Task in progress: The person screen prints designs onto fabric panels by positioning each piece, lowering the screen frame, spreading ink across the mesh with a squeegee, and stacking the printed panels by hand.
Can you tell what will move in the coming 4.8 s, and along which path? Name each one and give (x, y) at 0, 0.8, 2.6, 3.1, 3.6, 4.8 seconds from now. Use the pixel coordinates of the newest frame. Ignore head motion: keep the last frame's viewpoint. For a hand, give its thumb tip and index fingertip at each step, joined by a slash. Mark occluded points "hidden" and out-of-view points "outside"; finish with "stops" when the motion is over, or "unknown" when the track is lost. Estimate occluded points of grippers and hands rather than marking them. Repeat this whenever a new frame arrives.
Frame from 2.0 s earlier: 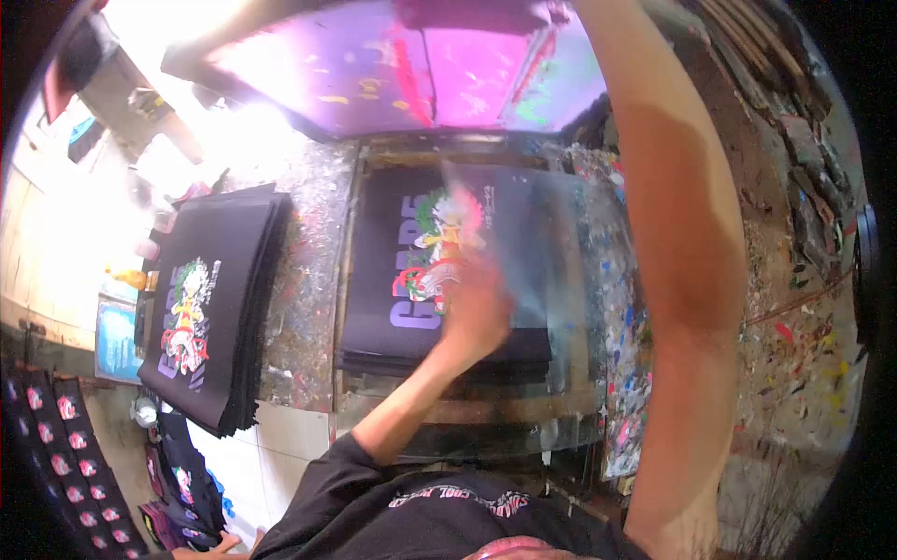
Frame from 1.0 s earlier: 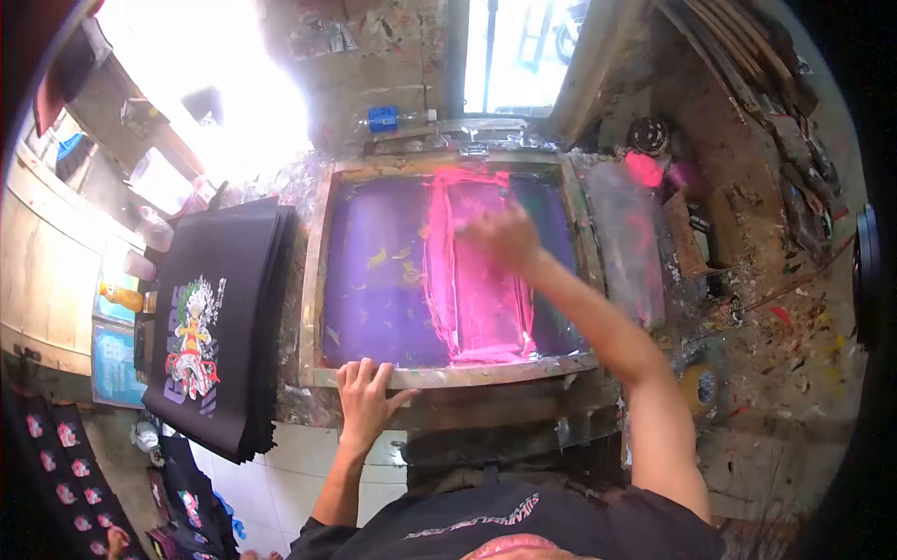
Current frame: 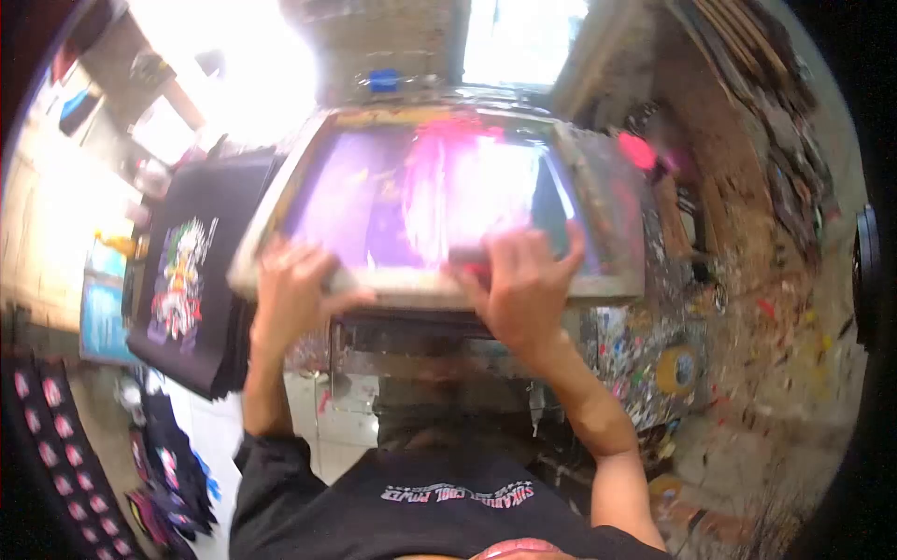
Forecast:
wooden screen printing frame: (435, 199) (439, 47) hidden hidden hidden (435, 223)
small ink squeegee: (491, 258) (530, 4) hidden hidden hidden (457, 222)
black printed fabric panel: hidden (365, 261) (196, 276) stops
left hand: (372, 301)/(326, 273) (286, 302)/(269, 269) unknown
right hand: (453, 261)/(490, 245) outside unknown

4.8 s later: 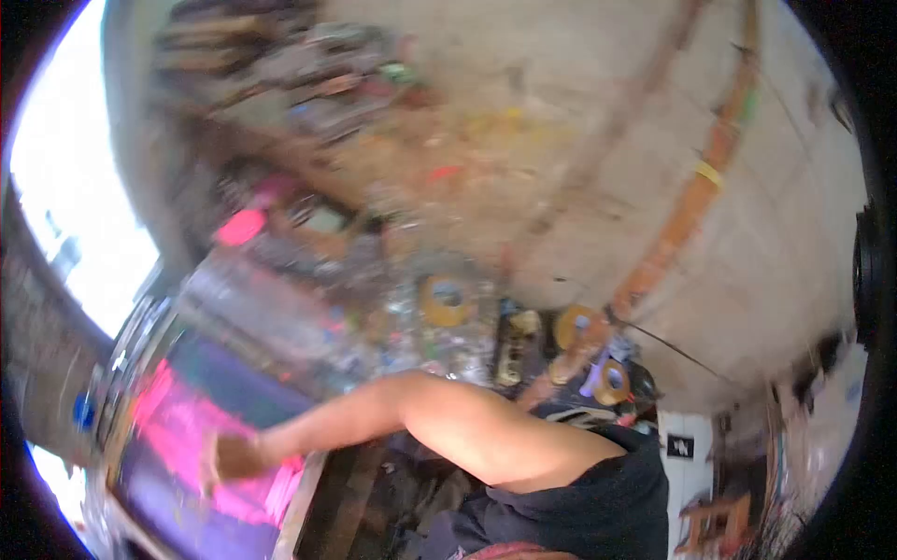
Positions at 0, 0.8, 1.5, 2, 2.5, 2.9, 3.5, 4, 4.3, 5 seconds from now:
wooden screen printing frame: (210, 448) (210, 448) (210, 448) (210, 448) (210, 448) (210, 448) (210, 448) (210, 448) (210, 448) (104, 403)
small ink squeegee: (213, 462) (130, 395) (190, 449) (201, 436) (244, 476) (251, 473) (196, 449) (163, 414) (263, 492) hidden
left hand: (295, 551)/outside (300, 553)/outside (304, 553)/outside (299, 554)/outside (298, 555)/outside (299, 555)/outside (296, 557)/outside (302, 552)/outside (298, 554)/outside (177, 547)/(137, 546)
right hand: (216, 480)/(216, 468) (133, 417)/(119, 392) (193, 475)/(182, 453) (199, 455)/(196, 433) (251, 500)/(245, 474) (245, 487)/(245, 481) (200, 467)/(184, 449) (166, 435)/(159, 411) (264, 514)/(264, 495) (60, 370)/(57, 302)

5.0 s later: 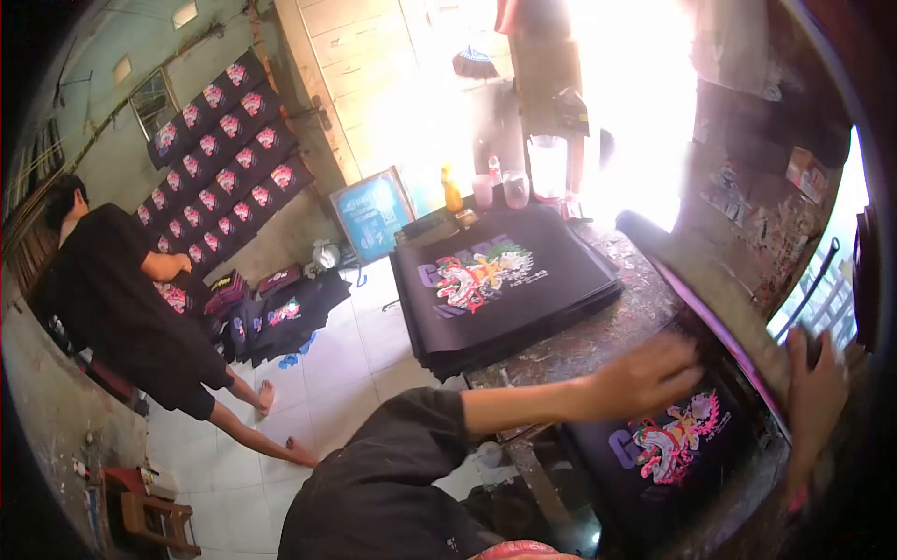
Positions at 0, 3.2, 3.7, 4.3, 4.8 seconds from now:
wooden screen printing frame: (729, 329) hidden hidden (777, 295) (781, 299)

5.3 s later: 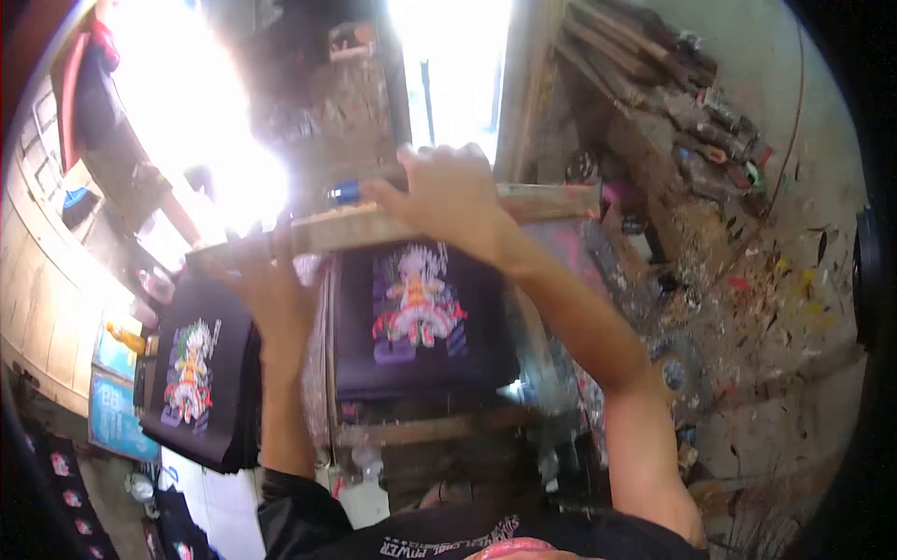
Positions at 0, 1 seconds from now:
wooden screen printing frame: (399, 217) (398, 303)
small ink squeegee: (412, 153) (418, 225)
left hand: (327, 264)/(290, 229) (385, 401)/(357, 389)
right hand: (372, 198)/(412, 181) (406, 236)/(416, 223)

